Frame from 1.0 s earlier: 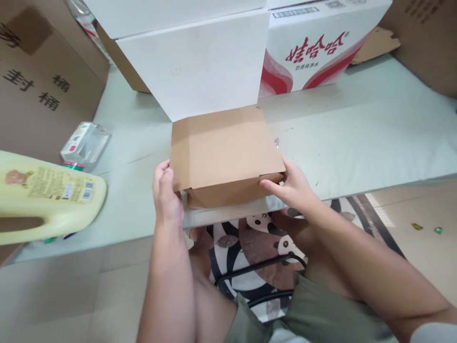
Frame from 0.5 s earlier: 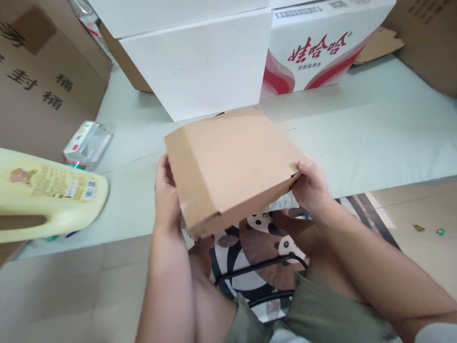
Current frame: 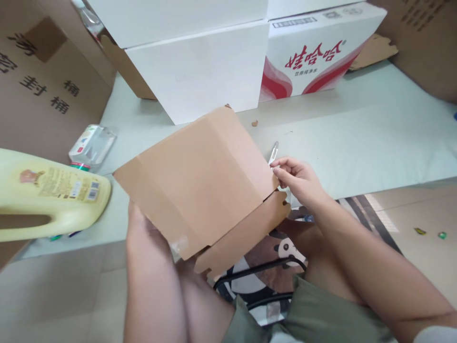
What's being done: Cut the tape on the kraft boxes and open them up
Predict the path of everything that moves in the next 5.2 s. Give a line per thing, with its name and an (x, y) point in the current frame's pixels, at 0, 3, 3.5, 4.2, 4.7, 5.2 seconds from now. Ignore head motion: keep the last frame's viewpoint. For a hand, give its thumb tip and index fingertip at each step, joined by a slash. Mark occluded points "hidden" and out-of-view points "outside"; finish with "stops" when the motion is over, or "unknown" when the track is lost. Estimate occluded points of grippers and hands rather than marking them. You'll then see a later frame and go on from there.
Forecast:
kraft cardboard box: (204, 191) hidden (428, 9) (404, 122) (435, 119) hidden
left hand: (163, 176)/(171, 180) (175, 146)/(195, 155) (174, 149)/(199, 155) (179, 148)/(201, 156) (174, 149)/(199, 156) (177, 143)/(202, 155)

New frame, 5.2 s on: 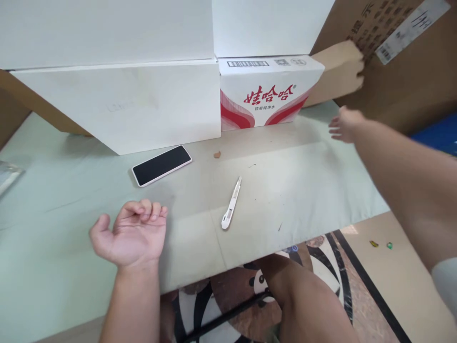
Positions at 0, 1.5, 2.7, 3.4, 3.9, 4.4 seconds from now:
kraft cardboard box: (43, 105) (27, 115) hidden (103, 333) (122, 298) (138, 277)
left hand: (96, 203)/(135, 216) outside outside/(64, 269) outside/(85, 284) (24, 295)/(87, 275) (95, 264)/(103, 233)

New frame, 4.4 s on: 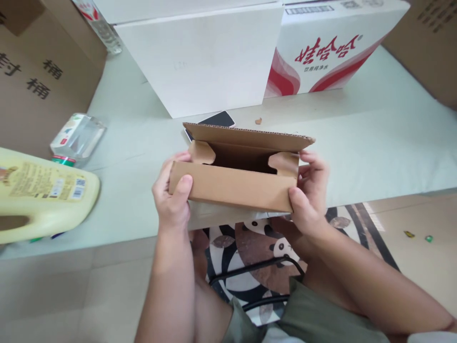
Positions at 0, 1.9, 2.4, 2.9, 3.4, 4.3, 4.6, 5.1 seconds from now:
kraft cardboard box: (239, 171) (230, 163) (250, 176) (238, 181) (229, 180) (249, 175) (266, 170) (260, 175)
white utility knife: (281, 149) (281, 149) (281, 149) (281, 149) (281, 149) (298, 147) (309, 137) (347, 166)
left hand: (190, 176)/(186, 160) (177, 166)/(203, 161) unknown
right hand: (288, 187)/(296, 156) (287, 206)/(273, 161) (282, 199)/(271, 163) (269, 222)/(253, 171) (274, 177)/(269, 161) (302, 181)/(287, 168) (303, 183)/(300, 173) (373, 184)/(364, 170)

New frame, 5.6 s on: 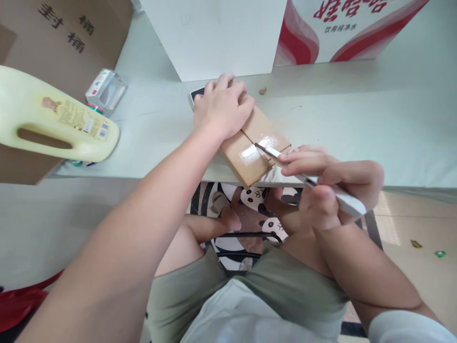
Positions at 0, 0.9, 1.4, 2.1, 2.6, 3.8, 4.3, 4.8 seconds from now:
kraft cardboard box: (246, 141) (247, 140) (248, 140) (215, 146) (220, 134) (231, 149) (213, 148) (222, 134)
white utility knife: (311, 179) (392, 144) (298, 135) (291, 144) stops
left hand: (257, 100)/(245, 97) (251, 98)/(250, 96) (253, 103)/(247, 94) (186, 114)/(165, 98) (161, 133)/(179, 129) unknown
right hand: (318, 190)/(311, 191) (295, 138)/(298, 142) (276, 148)/(273, 148) (262, 156)/(258, 163) (252, 165)/(266, 136) (295, 142)/(291, 145) (282, 141)/(291, 129) (293, 131)/(299, 128)

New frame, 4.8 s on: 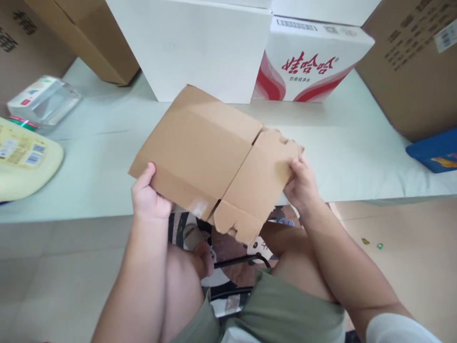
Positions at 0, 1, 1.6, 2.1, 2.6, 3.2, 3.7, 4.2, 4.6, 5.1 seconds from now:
kraft cardboard box: (214, 162) (433, 65) hidden hidden hidden hidden hidden hidden hidden hidden
kraft cardboard box: (93, 40) (93, 40) (93, 40) (93, 40) (80, 45) (113, 95) (191, 170) (174, 166) (176, 168) (185, 161)
left hand: (153, 162)/(155, 157) (146, 157)/(166, 158) (143, 152)/(165, 156) (64, 162)/(89, 164) (41, 165)/(63, 166) outside/(27, 180) (47, 205)/(97, 168) (14, 224)/(124, 174) (1, 237)/(121, 188) (112, 185)/(135, 167)
right hand: (286, 161)/(286, 156) (393, 117)/(415, 121) (317, 158)/(317, 151) (281, 135)/(283, 130) (60, 38)/outside (127, 93)/(108, 85) (237, 163)/(233, 142) (238, 174)/(233, 135) (227, 175)/(212, 149) (240, 167)/(235, 144)

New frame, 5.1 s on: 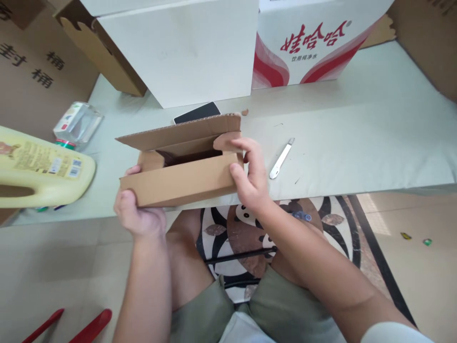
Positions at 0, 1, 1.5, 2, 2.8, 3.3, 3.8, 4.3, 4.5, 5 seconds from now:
kraft cardboard box: (184, 164) (202, 168) (201, 168) (210, 162) (207, 160) (189, 163) (215, 163) (223, 164) (218, 164) (216, 167)
left hand: (123, 191)/(142, 174) (170, 169)/(170, 163) (183, 183)/(184, 174) (211, 188)/(196, 144) (201, 183)/(194, 147) (154, 165)/(171, 163) (206, 176)/(214, 168) (209, 181)/(213, 174) (200, 179)/(191, 169) (199, 134)/(199, 117)
right hand: (232, 166)/(226, 143) (238, 162)/(232, 148) (242, 161)/(230, 149) (242, 162)/(229, 147) (248, 154)/(237, 131) (224, 177)/(215, 150) (241, 177)/(229, 157) (251, 171)/(239, 156) (246, 174)/(235, 163) (241, 179)/(231, 169)

